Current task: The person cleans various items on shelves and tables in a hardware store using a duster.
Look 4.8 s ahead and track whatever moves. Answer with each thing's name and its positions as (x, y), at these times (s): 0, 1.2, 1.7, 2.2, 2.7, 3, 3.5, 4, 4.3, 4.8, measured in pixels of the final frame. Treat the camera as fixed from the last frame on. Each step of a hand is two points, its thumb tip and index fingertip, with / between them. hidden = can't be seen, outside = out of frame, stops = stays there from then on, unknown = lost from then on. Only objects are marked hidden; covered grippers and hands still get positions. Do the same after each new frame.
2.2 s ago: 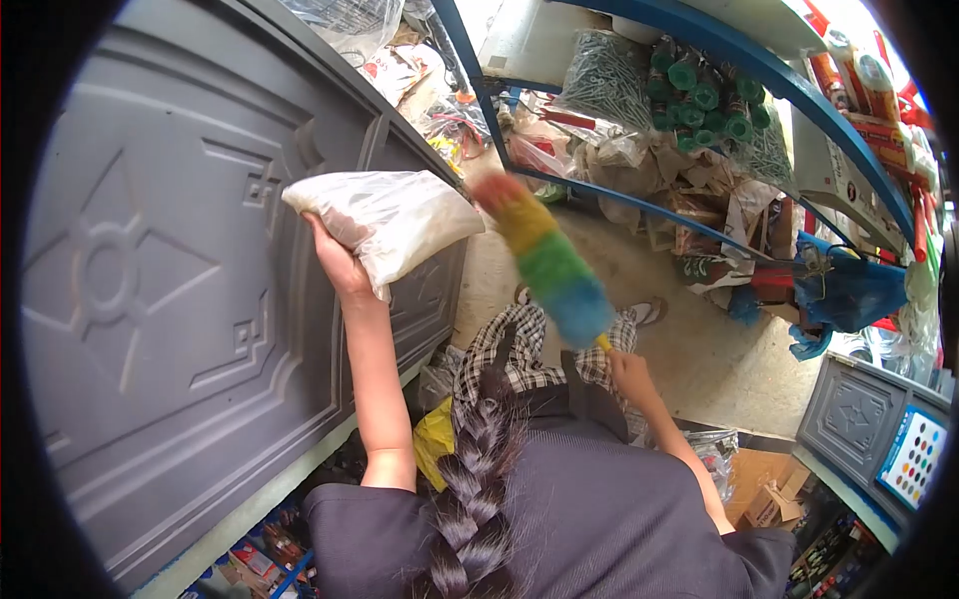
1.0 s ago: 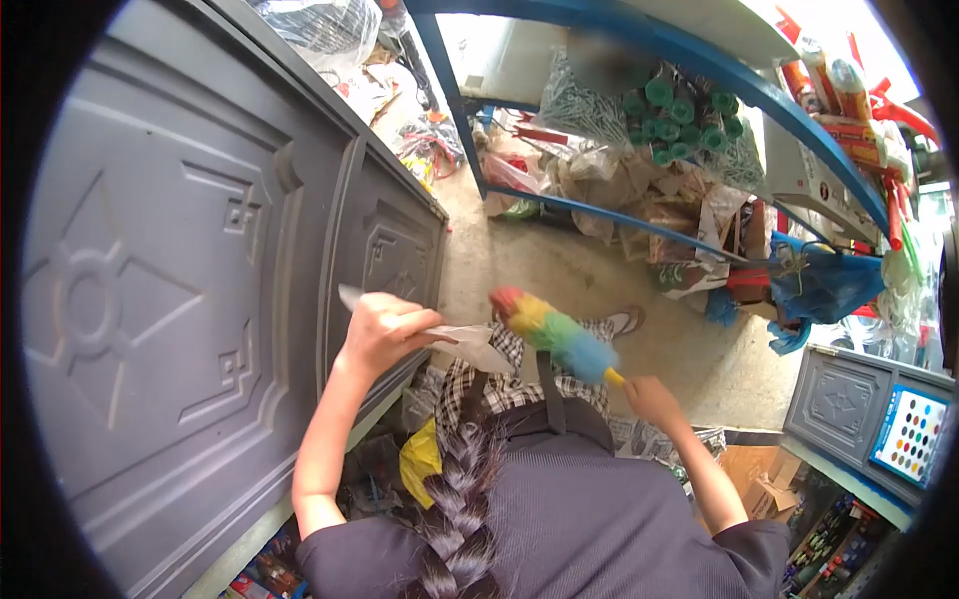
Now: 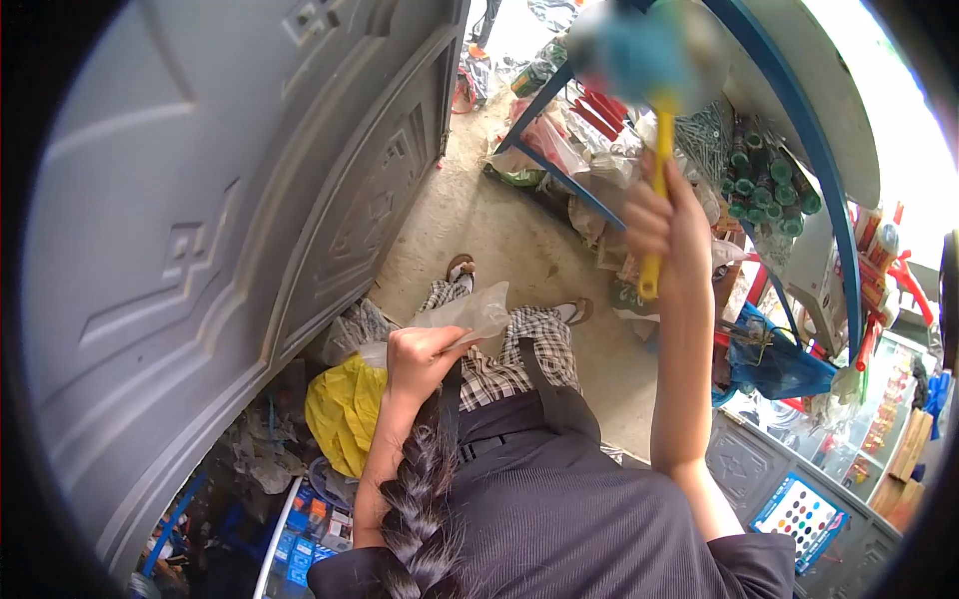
rainbow duster with yellow handle: (647, 63) (686, 95) (617, 98) (686, 60) (684, 54) (687, 91) (711, 111) (613, 328) (620, 436) (614, 403)
white filled plastic bag: (457, 317) (447, 333) (434, 328) (458, 320) (374, 374) (502, 311) (473, 269) (463, 276) (519, 279) hidden
left hand: (469, 342)/(461, 333) (456, 349)/(446, 342) (444, 343)/(436, 338) (459, 341)/(449, 334) (470, 333)/(455, 330) (499, 306)/(478, 307) (464, 237)/(459, 241) (477, 267)/(482, 273) (536, 280)/(525, 257) (562, 328)/(556, 309)
right hand: (671, 158)/(652, 166) (676, 182)/(661, 193) (661, 226)/(650, 246) (622, 85)/(628, 106) (668, 164)/(654, 185) (616, 176)/(595, 188) (660, 262)/(649, 296) (632, 437)/(623, 440) (592, 443)/(583, 448) (611, 430)/(605, 436)

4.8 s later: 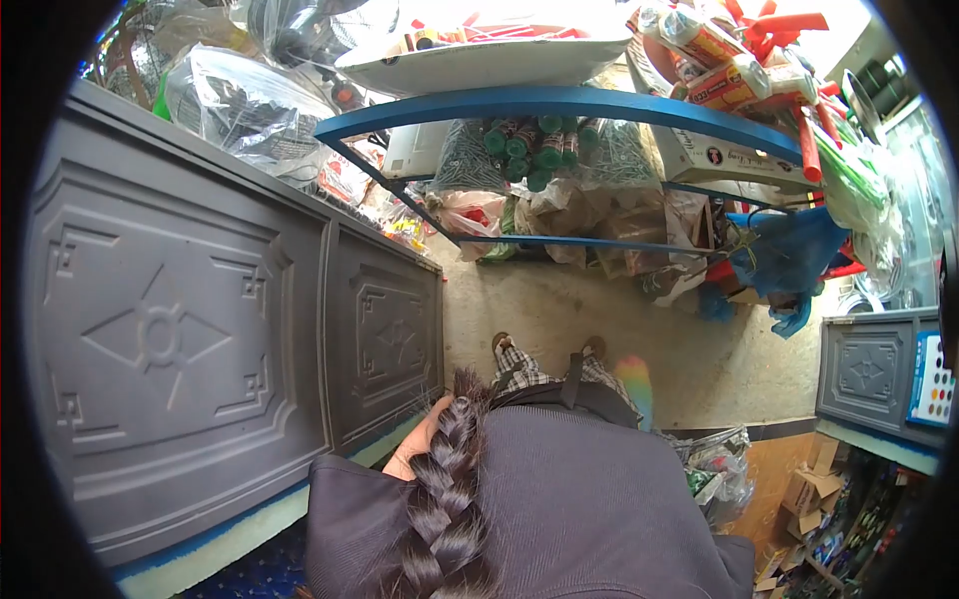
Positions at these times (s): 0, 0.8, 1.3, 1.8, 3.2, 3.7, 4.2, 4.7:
rainbow duster with yellow handle: (635, 389) (524, 293) (388, 186) (372, 181) (428, 194) (624, 351) (585, 329) (420, 176)
white filled plastic bag: hidden hidden hidden hidden hidden (398, 311) (367, 268) (379, 368)
left hand: (466, 354)/(467, 344) (428, 388)/(430, 381) (425, 400)/(428, 395) (427, 396)/(432, 392) (433, 390)/(441, 390) (397, 329)/(404, 325) (367, 283)/(370, 275) (384, 377)/(393, 378)
right hand: (644, 416)/(644, 424) (646, 382)/(642, 357) (502, 207)/(479, 194) (445, 216)/(439, 207) (522, 283)/(508, 248) (675, 429)/(679, 426) (657, 435)/(665, 430) (467, 271)/(456, 221)

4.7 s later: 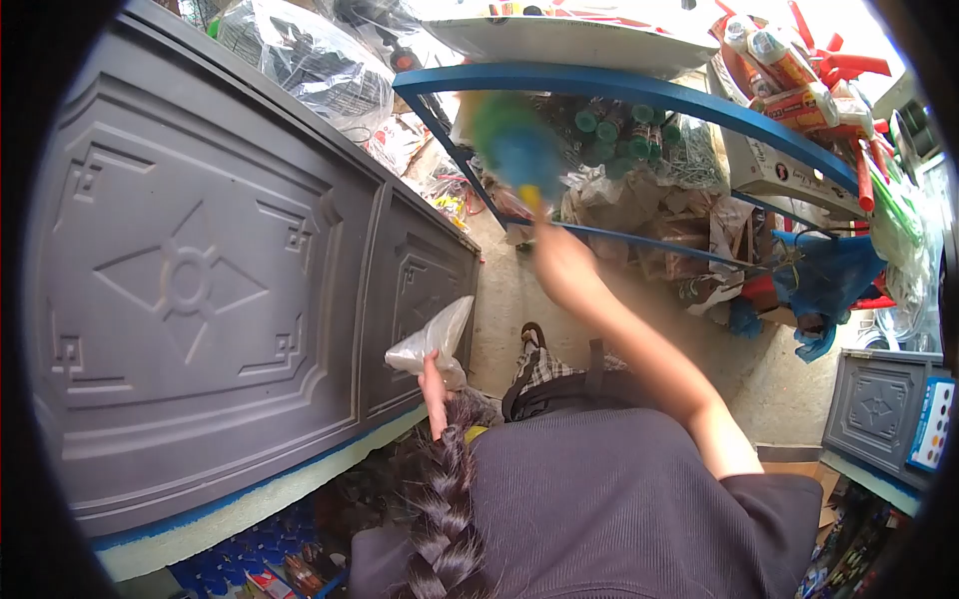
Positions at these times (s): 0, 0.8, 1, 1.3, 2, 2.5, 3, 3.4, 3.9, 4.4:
rainbow duster with yellow handle: (511, 142) (516, 145) (495, 172) (615, 299) (675, 396) (669, 387) (693, 381) (770, 327) (836, 270) (826, 301)
white filled plastic bag: (432, 340) (444, 331) (458, 316) (448, 291) (517, 149) (530, 127) (479, 123) stops
left hand: (433, 351)/(438, 353) (446, 344)/(451, 343) (455, 334)/(457, 333) (446, 316)/(443, 307) (542, 182)/(533, 170) (543, 165)/(533, 153) (473, 150)/(471, 145) (487, 200)/(479, 204) (537, 356)/(532, 351) (547, 365)/(550, 365)
right hand: (549, 246)/(543, 194) (545, 243)/(548, 203) (573, 267)/(563, 235) (718, 382)/(719, 370) (667, 457)/(664, 462) (666, 448)/(662, 452) (680, 455)/(675, 460) (724, 434)/(714, 436) (812, 346)/(817, 323) (792, 377)/(804, 349)

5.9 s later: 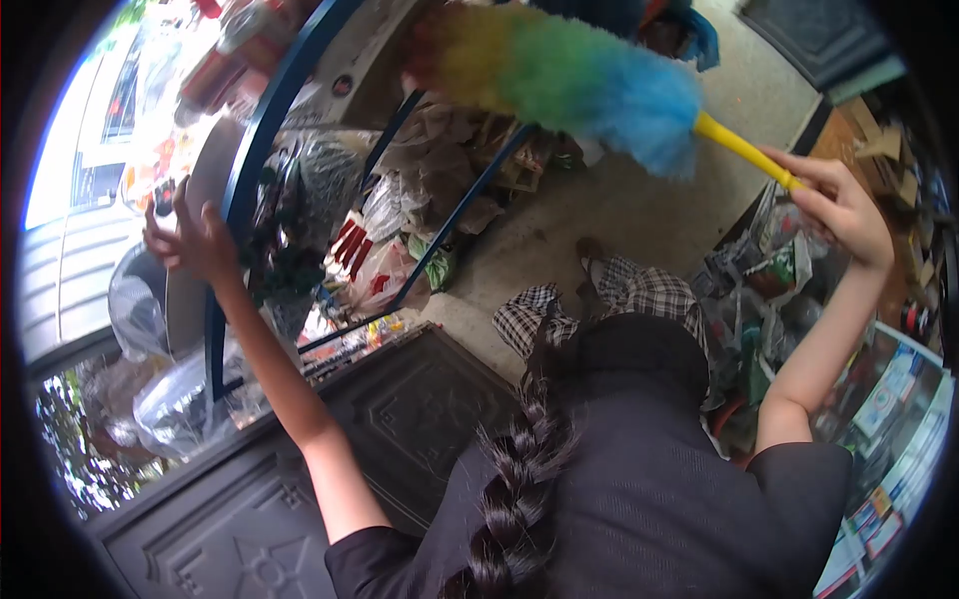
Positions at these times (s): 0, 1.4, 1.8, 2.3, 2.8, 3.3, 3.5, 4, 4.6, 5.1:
rainbow duster with yellow handle: (569, 78) (435, 132) (472, 68) (398, 132) (421, 84) (402, 98) (422, 102) (410, 83) (416, 81) (415, 138)
left hand: (207, 200)/(184, 178) (189, 208)/(160, 216) (187, 224)/(172, 226) (191, 231)/(169, 239) (183, 229)/(168, 237) (189, 217)/(174, 222) (188, 219)/(173, 225) (189, 223)/(174, 225) (187, 223)/(179, 224) (188, 226)/(187, 234)
right hand: (796, 194)/(766, 153) (558, 205)/(543, 177) (595, 24)/(574, 16) (472, 167)/(468, 144) (509, 49)/(493, 42) (454, 117)/(449, 102) (519, 136)/(507, 117) (440, 88)/(432, 82) (475, 69)/(461, 66) (525, 264)/(525, 231)

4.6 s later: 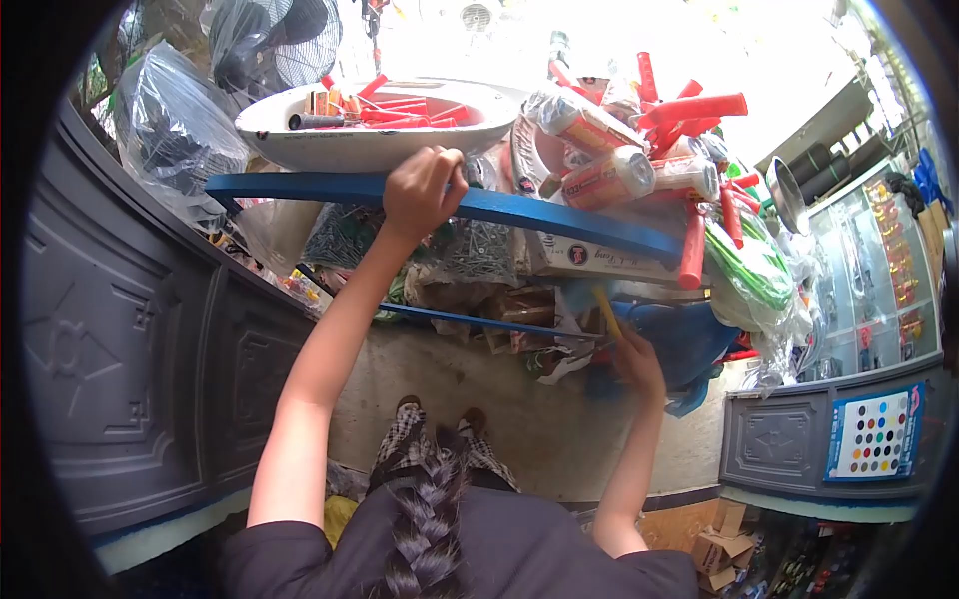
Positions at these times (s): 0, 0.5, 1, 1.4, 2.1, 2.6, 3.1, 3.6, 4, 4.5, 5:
rainbow duster with yellow handle: (590, 297) (562, 334) (554, 345) (547, 529) (534, 443) (540, 413) (526, 301) (518, 298) (528, 490) (471, 404) (619, 408)
clear bag of nails: (479, 252) (479, 252) (479, 252) (479, 252) (497, 235) (506, 236) (498, 237) (496, 240) (499, 241) (488, 249) (488, 249)
left hand: (454, 166)/(454, 160) (451, 168)/(444, 171) (471, 183)/(462, 174) (482, 332)/(494, 320) (516, 291)/(516, 286) (497, 279)/(495, 277) (492, 272)/(487, 267) (492, 267)/(487, 259) (494, 264)/(491, 256) (429, 338)/(435, 323) (333, 450)/(336, 434)
right hand: (616, 341)/(612, 324) (527, 451)/(540, 434) (523, 439)/(530, 433) (483, 568)/(497, 563) (504, 535)/(520, 520) (522, 528)/(541, 502) (501, 366)/(517, 344) (510, 359)/(514, 339) (501, 582)/(517, 565) (449, 521)/(470, 507) (522, 501)/(544, 489)

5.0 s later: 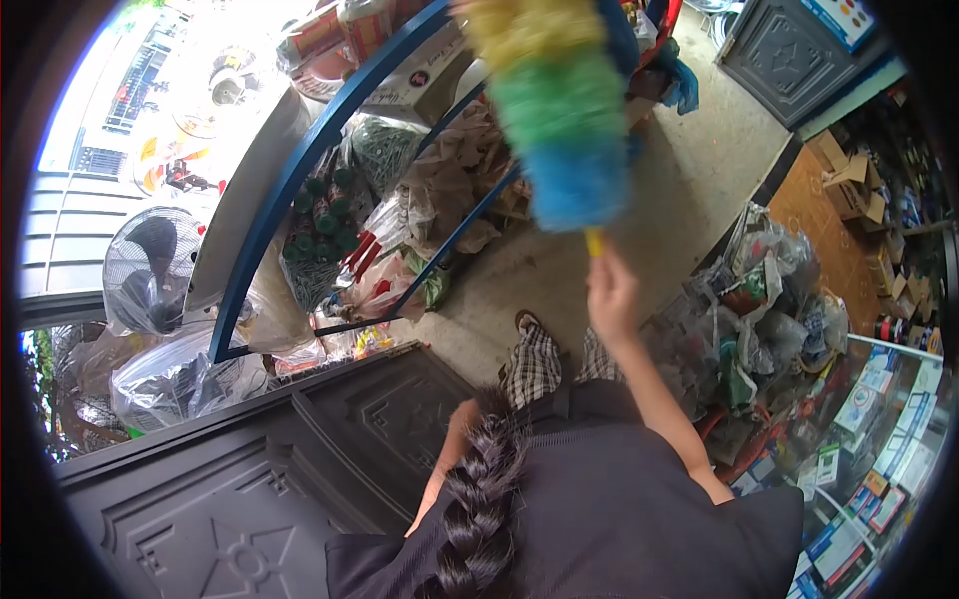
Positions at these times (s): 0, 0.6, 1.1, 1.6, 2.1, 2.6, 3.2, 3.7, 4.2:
rainbow duster with yellow handle: (562, 108) (593, 214) (556, 170) (607, 138) (600, 69) (554, 121) (628, 81) (626, 88) (586, 109)
left hand: (489, 407)/(481, 395) (296, 159)/(289, 159) (278, 144)/(270, 147) (291, 139)/(277, 142) stops
right hand: (600, 261)/(605, 233) (640, 300)/(633, 280) (641, 272)/(626, 251) (642, 238)/(631, 212) (607, 129)/(591, 128) (570, 175)/(560, 168) (640, 146)/(629, 148) (628, 148)/(617, 147) (625, 163)/(611, 161)

